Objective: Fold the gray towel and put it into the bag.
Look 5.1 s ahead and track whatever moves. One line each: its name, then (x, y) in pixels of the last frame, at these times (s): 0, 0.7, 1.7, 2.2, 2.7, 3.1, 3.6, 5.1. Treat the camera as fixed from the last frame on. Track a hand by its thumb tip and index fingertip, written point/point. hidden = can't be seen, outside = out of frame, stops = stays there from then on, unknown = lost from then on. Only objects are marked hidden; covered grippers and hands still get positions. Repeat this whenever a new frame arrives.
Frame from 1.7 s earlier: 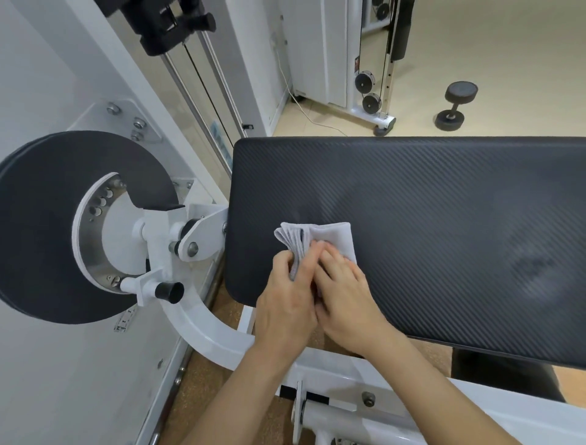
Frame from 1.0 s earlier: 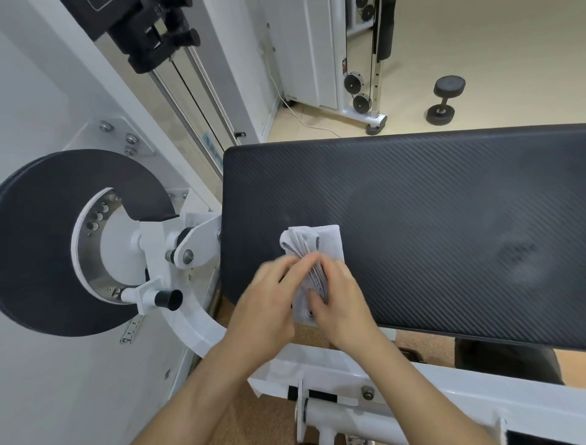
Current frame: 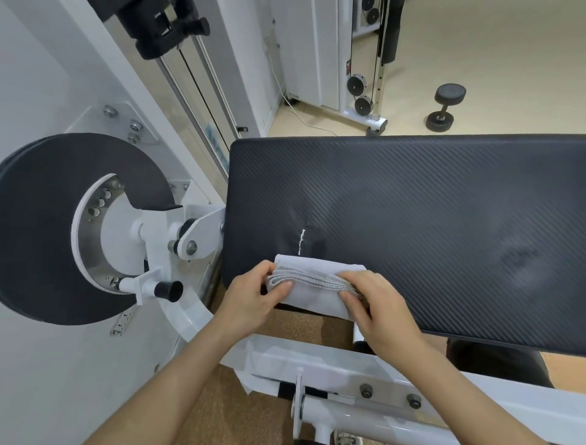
gray towel: (316, 284) (317, 278) (298, 374) outside outside outside outside hidden
left hand: (291, 282)/(287, 280) (294, 311)/(307, 271) (319, 410)/(320, 351) outside outside outside outside (563, 387)/(529, 386)
right hand: (341, 291)/(336, 275) (334, 262)/(347, 258) (335, 422)/(327, 401) outside outside outside outside outside

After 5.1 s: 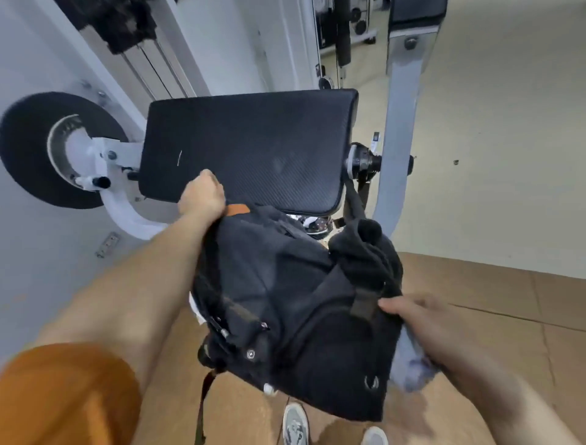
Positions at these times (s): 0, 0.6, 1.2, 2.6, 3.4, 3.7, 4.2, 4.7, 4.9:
gray towel: (410, 360) (291, 354) (230, 358) (295, 211) (367, 215) (378, 215) (347, 183) (329, 140) (305, 135)
black drawstring backpack: (298, 307) (281, 288) (259, 257) (274, 270) (278, 271) (302, 287) (313, 280) (304, 248) (288, 241)
left hand: (230, 189)/(223, 193) (228, 215)/(212, 218) (246, 329)/(268, 273) (215, 283)/(199, 267) (262, 217)/(277, 205) (240, 232)/(260, 212) (270, 254)/(270, 253) (252, 232)/(264, 215) (268, 284)/(261, 271)
right hand: (375, 300)/(386, 324) (279, 297)/(293, 332) (215, 337)/(219, 330) (298, 224)/(322, 213) (293, 257)/(340, 233) (346, 280)/(359, 227) (348, 245)/(337, 209) (333, 191)/(319, 164) (314, 183)/(300, 156)

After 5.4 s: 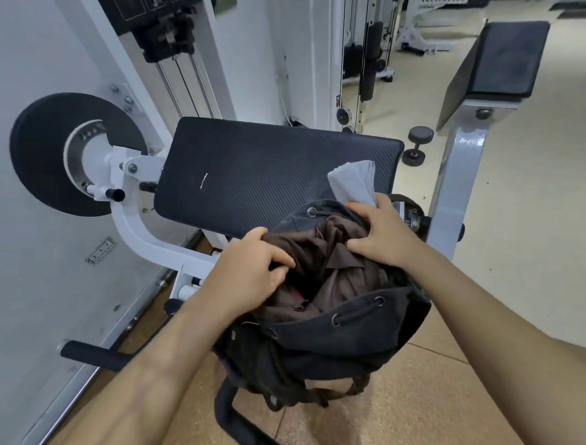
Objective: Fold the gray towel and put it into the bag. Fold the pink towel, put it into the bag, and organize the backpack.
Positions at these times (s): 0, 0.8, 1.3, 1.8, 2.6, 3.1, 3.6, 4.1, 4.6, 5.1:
gray towel: (355, 186) (335, 307) (346, 304) (311, 301) (397, 292) (409, 371) (424, 444) (364, 377) hidden hidden
black drawstring backpack: (320, 298) (316, 318) (319, 318) (311, 321) (400, 330) (423, 364) (415, 409) (372, 365) (408, 357) hidden
left hand: (288, 264)/(301, 261) (277, 243)/(306, 235) (283, 240)/(316, 234) (278, 238)/(316, 232) (305, 260)/(320, 213) (357, 395)/(350, 350) (350, 402)/(349, 391) (292, 360)/(287, 355) (392, 256)/(413, 252) outside
right hand: (346, 241)/(342, 206) (321, 294)/(304, 271) (331, 289)/(328, 283) (308, 285)/(307, 295) (429, 277)/(403, 220) (427, 317)/(395, 257) (469, 373)/(484, 323) (435, 387)/(435, 372) (494, 285)/(478, 272) outside

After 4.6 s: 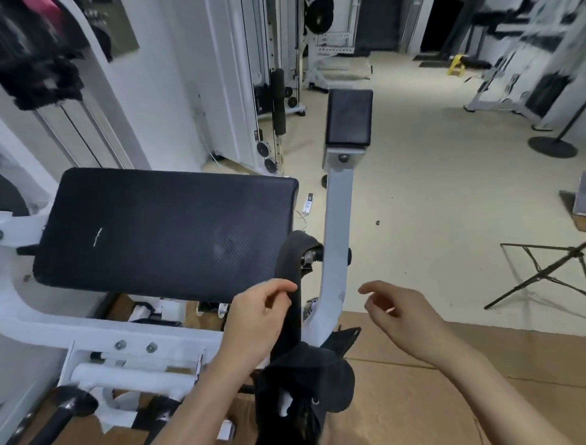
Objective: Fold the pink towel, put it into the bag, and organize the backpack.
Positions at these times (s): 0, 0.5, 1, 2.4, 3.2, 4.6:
pink towel: (41, 9) (41, 9) (41, 9) (41, 9) outside (245, 141)
left hand: (282, 292)/(299, 286) (424, 61)/(434, 57) (407, 87)/(411, 79) outside outside (255, 124)/(259, 133)
right hand: (368, 302)/(354, 293) (464, 91)/(464, 72) (436, 64)/(423, 69) outside outside (242, 92)/(240, 104)

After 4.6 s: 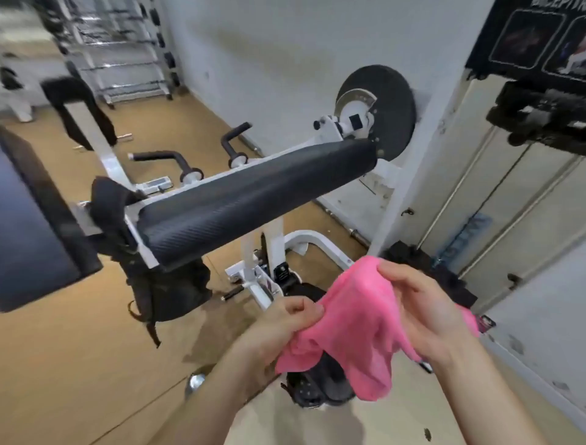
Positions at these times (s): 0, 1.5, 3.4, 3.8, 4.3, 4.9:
pink towel: (357, 326) outside (180, 103) (203, 107) (234, 150) (262, 184)
left hand: (327, 310)/(321, 325) outside (189, 82)/(191, 78) (242, 75)/(241, 77) (292, 102)/(292, 107) (354, 132)/(354, 137)
right hand: (372, 270)/(352, 268) outside (171, 88)/(169, 85) (177, 92)/(173, 81) (199, 150)/(201, 145) (233, 176)/(233, 186)

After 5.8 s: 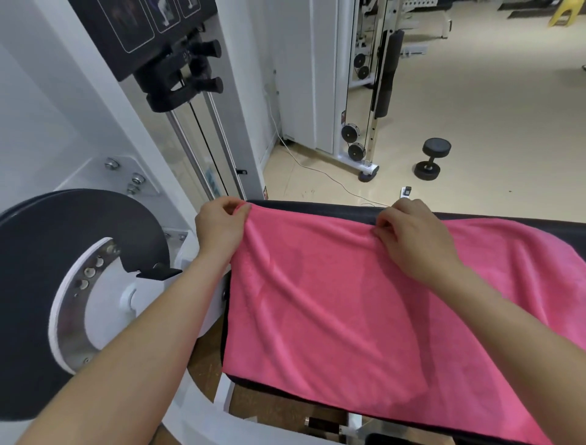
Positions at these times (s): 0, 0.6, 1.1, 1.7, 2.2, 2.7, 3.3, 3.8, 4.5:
pink towel: (403, 321) (400, 315) (394, 315) (380, 327) (403, 322) (408, 329) (426, 322) (419, 315) (417, 309)
left hand: (245, 202)/(246, 202) (242, 361)/(233, 351) (214, 364)/(226, 357) outside outside (581, 310)/(571, 298) outside outside outside
right hand: (379, 225)/(383, 224) (331, 368)/(322, 346) (342, 406)/(328, 353) outside outside outside outside outside outside

